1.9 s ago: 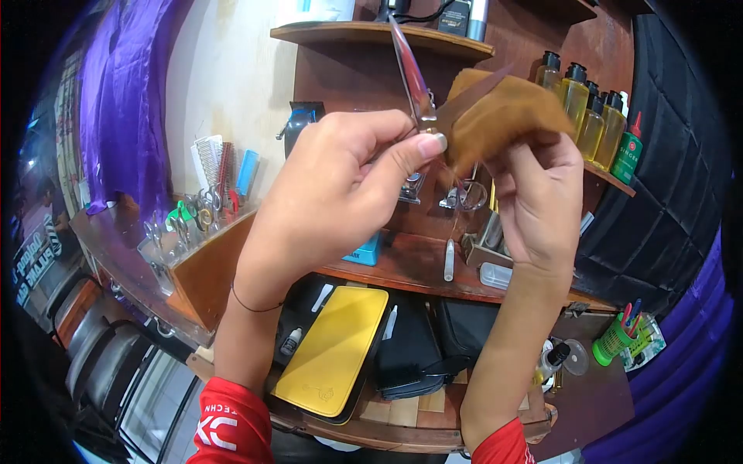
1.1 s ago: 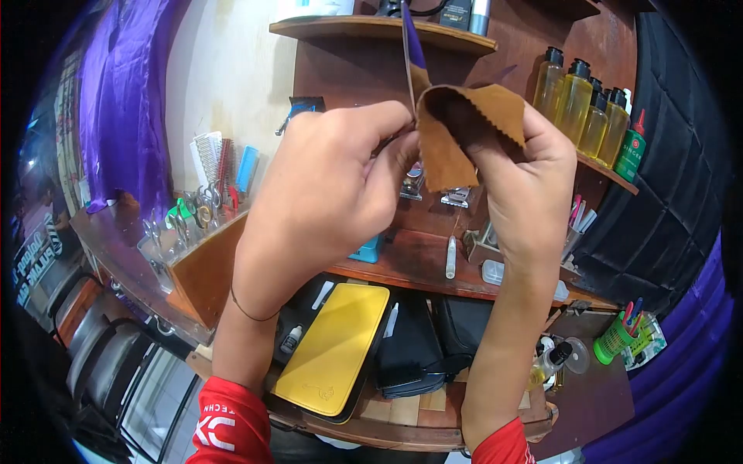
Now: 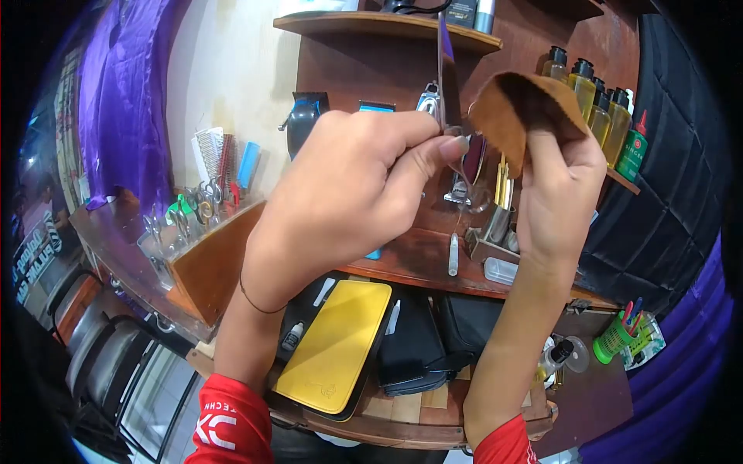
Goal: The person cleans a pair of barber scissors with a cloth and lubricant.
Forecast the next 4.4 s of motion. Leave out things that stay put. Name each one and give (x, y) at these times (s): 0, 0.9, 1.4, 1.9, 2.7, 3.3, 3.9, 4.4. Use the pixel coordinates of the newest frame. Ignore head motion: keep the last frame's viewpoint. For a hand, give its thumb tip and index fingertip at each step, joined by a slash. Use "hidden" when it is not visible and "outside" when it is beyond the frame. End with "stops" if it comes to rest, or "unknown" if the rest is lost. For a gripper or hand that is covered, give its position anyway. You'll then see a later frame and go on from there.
silver barber scissors: (450, 128) (228, 312) (261, 363) (323, 292) (372, 326) (395, 310) (386, 317) (387, 317)
brown cleaning cloth: (522, 113) (253, 324) (284, 362) (338, 306) (400, 330) (417, 319) (407, 325) (412, 326)
left hand: (435, 145)/(425, 158) (273, 368)/(285, 357) (279, 391)/(275, 388) (311, 341)/(321, 319) (355, 354)/(367, 344) (377, 349)/(397, 331) (365, 350)/(393, 339) (373, 346)/(389, 332)
right hand: (526, 106)/(516, 88) (263, 312)/(250, 299) (280, 369)/(271, 356) (337, 304)/(332, 296) (392, 336)/(392, 322) (414, 325)/(409, 313) (406, 333)/(405, 321) (412, 331)/(408, 319)

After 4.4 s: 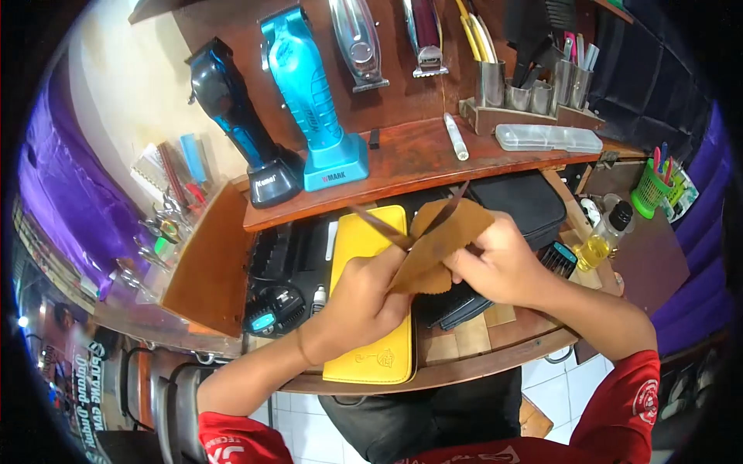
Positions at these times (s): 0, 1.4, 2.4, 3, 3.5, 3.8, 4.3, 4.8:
silver barber scissors: (405, 242) (404, 242) (443, 222) (435, 218) (436, 214) (430, 219) (449, 235) (450, 236)
brown cleaning cloth: (439, 242) (452, 207) (475, 188) (472, 199) (468, 202) (469, 202) (495, 177) (483, 198)
left hand: (403, 285)/(414, 260) (409, 256)/(411, 278) (451, 238)/(449, 261) (437, 230)/(443, 255) (441, 232)/(448, 253) (436, 233)/(441, 258) (452, 248)/(447, 271) (451, 251)/(451, 269)
right hand: (441, 249)/(430, 235) (444, 222)/(436, 202) (473, 209)/(456, 185) (463, 215)/(455, 189) (456, 219)/(444, 212) (456, 228)/(443, 218) (488, 188)/(476, 172) (484, 195)/(470, 187)

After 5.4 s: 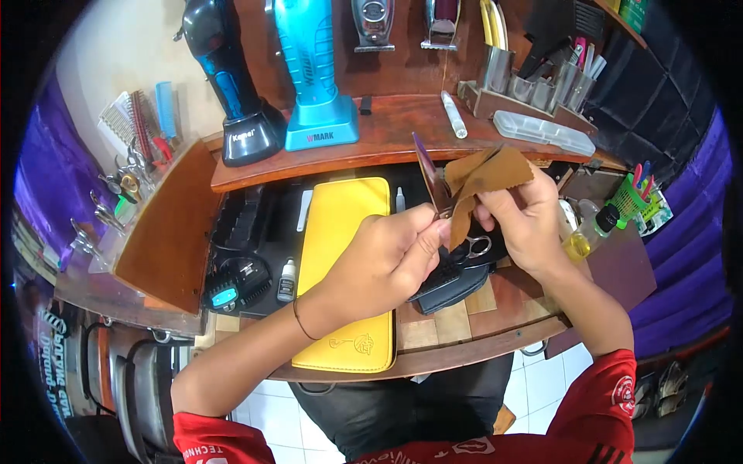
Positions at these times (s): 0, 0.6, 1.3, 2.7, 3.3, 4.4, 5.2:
brown cleaning cloth: (481, 180) (475, 202) (473, 201) (475, 187) (488, 174) (489, 168) (476, 184)
left hand: (443, 230)/(432, 254) (442, 226)/(437, 248) (444, 234)/(441, 245) (444, 227)/(440, 251) (439, 214)/(441, 243) (446, 226)/(443, 250) unknown
right hand: (478, 185)/(469, 173) (460, 215)/(448, 193) (462, 207)/(456, 190) (464, 199)/(452, 185) (492, 172)/(474, 161) (489, 173)/(473, 154) (466, 207)/(452, 194)

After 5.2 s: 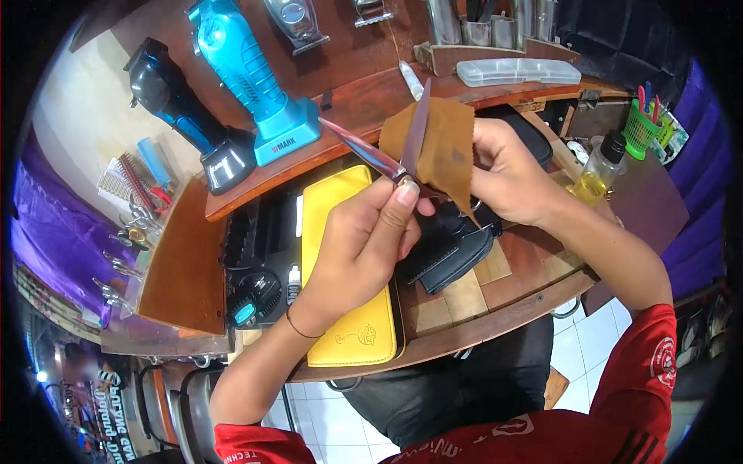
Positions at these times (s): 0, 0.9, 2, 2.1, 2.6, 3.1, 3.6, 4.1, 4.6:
brown cleaning cloth: (439, 145) (443, 142) (453, 128) (461, 110) (446, 144) (451, 131) (457, 106) (440, 163) (443, 144)
right hand: (434, 172)/(417, 163) (433, 152)/(418, 133) (446, 140)/(431, 124) (451, 123)/(437, 108) (443, 159)/(426, 141) (444, 141)/(430, 126) (454, 118)/(436, 106) (433, 180)/(419, 160) (437, 153)/(426, 143)

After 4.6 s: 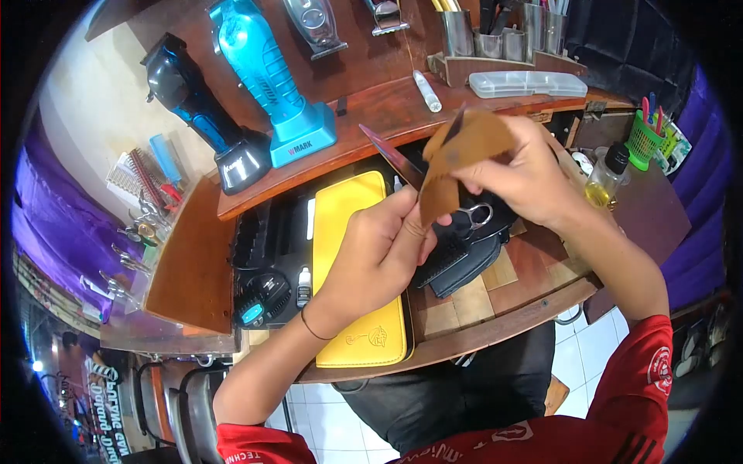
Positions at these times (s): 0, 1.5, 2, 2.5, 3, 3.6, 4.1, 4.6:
brown cleaning cloth: (457, 153) (466, 128) (457, 142) (457, 149) (455, 166) (458, 147) (454, 162) (456, 168)
right hand: (452, 162)/(441, 152) (464, 135)/(448, 123) (456, 152)/(443, 140) (455, 157)/(442, 149) (452, 178)/(440, 164) (455, 156)/(443, 145) (454, 171)/(441, 160) (449, 183)/(438, 162)

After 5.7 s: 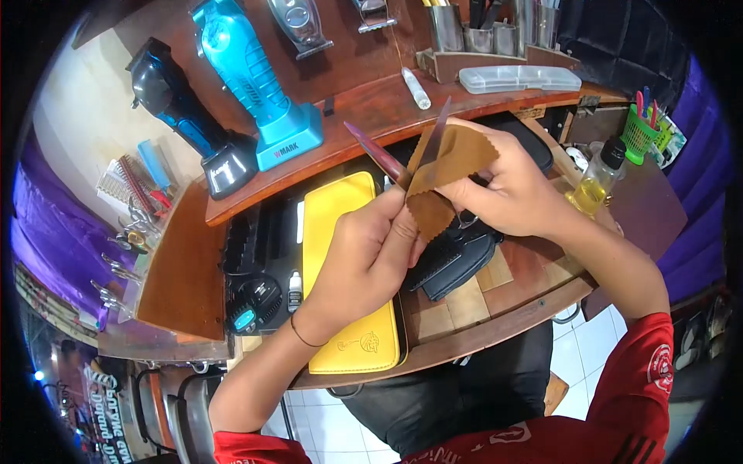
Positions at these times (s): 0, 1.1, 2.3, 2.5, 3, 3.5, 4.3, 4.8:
silver barber scissors: (405, 181) (419, 191) (414, 185) (415, 183) (373, 180) (336, 191) (322, 160) (351, 148)
brown cleaning cloth: (445, 169) (458, 121) (444, 150) (447, 145) (478, 111) (438, 172) (323, 186) (382, 168)
left hand: (415, 211)/(422, 232) (422, 206)/(425, 228) (417, 195)/(429, 232) (417, 193)/(431, 233) (361, 187)/(378, 242) (309, 201)/(333, 266) (335, 208)/(338, 166) (407, 235)/(370, 162)
right hand: (434, 183)/(425, 166) (455, 119)/(445, 117) (438, 171)/(417, 144) (442, 163)/(419, 130) (479, 101)/(460, 79) (435, 177)/(422, 144) (338, 182)/(324, 149) (380, 164)/(379, 133)

